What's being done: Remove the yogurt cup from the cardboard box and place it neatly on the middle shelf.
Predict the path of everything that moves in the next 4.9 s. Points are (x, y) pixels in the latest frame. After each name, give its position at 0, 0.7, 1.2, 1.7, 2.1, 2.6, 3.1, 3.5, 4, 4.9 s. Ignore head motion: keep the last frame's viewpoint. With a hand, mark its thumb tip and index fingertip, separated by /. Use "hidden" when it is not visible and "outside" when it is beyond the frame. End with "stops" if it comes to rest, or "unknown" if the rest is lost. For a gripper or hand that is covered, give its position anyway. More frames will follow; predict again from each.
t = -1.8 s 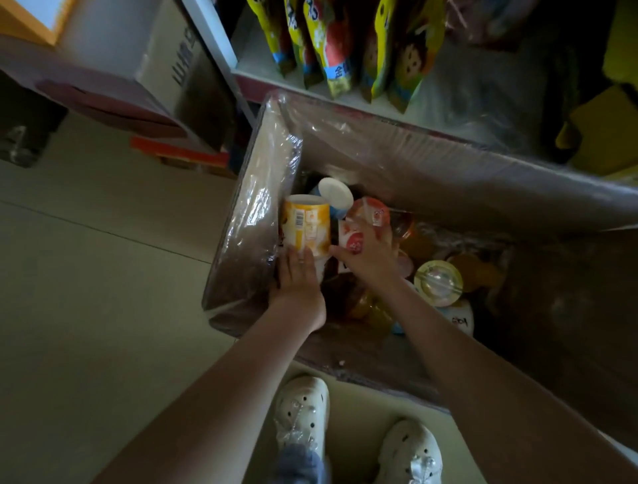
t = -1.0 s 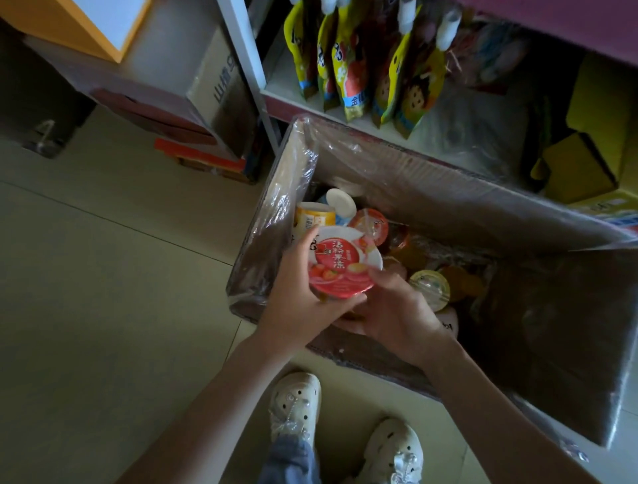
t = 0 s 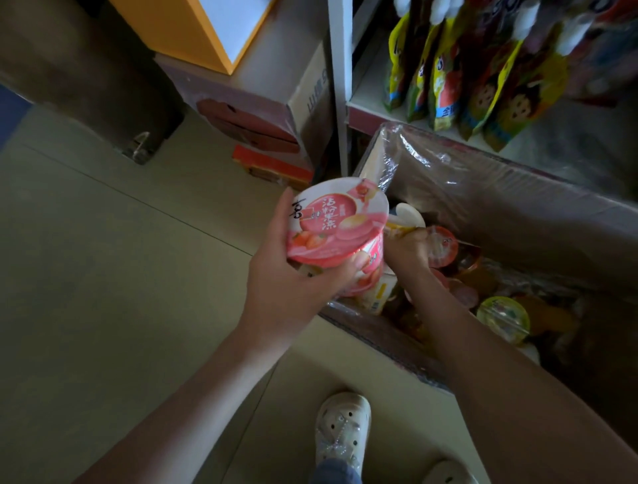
pink peach yogurt cup: (339, 228) (507, 253) hidden hidden hidden hidden hidden hidden hidden hidden
yellow orange-flavor yogurt cup: (397, 233) outside hidden hidden hidden hidden hidden hidden hidden hidden
left hand: (364, 263)/(326, 192) (499, 304)/(426, 183) unknown
right hand: (383, 229)/(409, 230) outside unknown

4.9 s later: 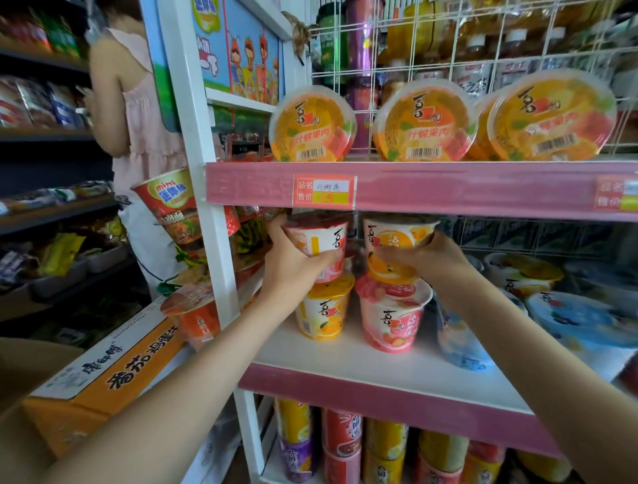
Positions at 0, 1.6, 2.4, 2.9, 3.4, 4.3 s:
left hand: (341, 252)/(293, 216) (382, 451)/(352, 398) unknown
right hand: (372, 253)/(387, 245) (382, 410)/(421, 342) outside outside outside outside

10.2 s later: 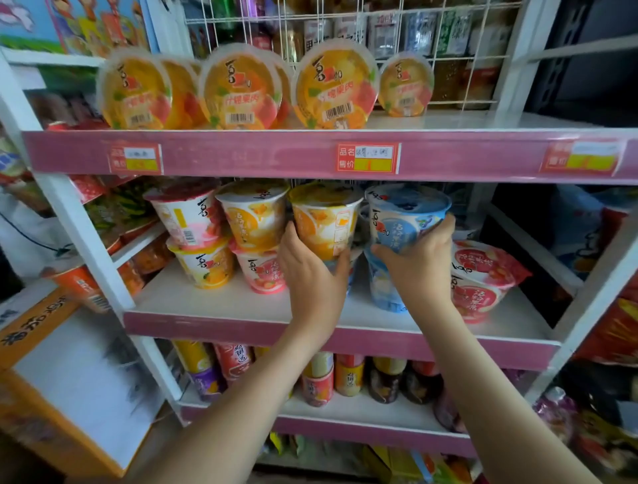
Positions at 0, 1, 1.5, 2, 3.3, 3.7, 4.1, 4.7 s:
left hand: (347, 243)/(289, 221) outside outside outside outside outside outside outside
right hand: (374, 246)/(434, 215) outside outside outside outside outside outside outside

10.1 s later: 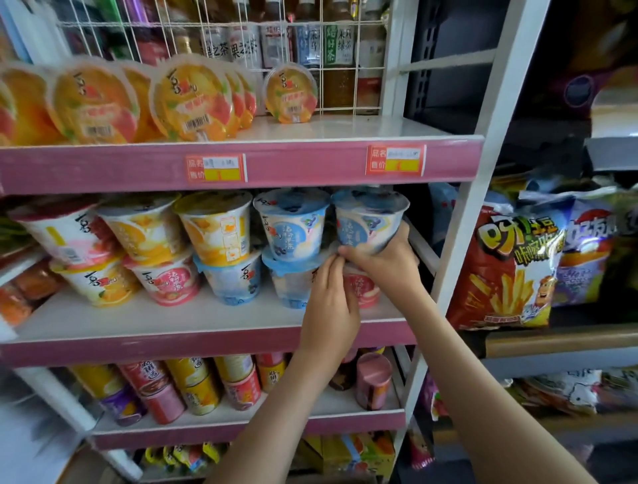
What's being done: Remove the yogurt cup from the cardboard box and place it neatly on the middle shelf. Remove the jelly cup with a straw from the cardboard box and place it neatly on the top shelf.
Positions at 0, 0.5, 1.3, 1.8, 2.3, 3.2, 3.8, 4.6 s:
blue blueberry yogurt cup: (368, 222) (338, 192) (338, 192) (338, 192) (338, 192) (338, 192) hidden hidden
orange jelly cup with pink lid and straw: outside outside outside outside outside (100, 287) outside outside
pink jelly cup with straw: outside outside outside outside outside (296, 220) (416, 24) (349, 85)
left hand: (345, 285)/(340, 251) (266, 442)/(271, 393) outside outside outside (118, 171)/(164, 239) outside/(273, 12) outside
right hand: (338, 248)/(380, 230) (352, 388)/(388, 337) outside outside outside unknown

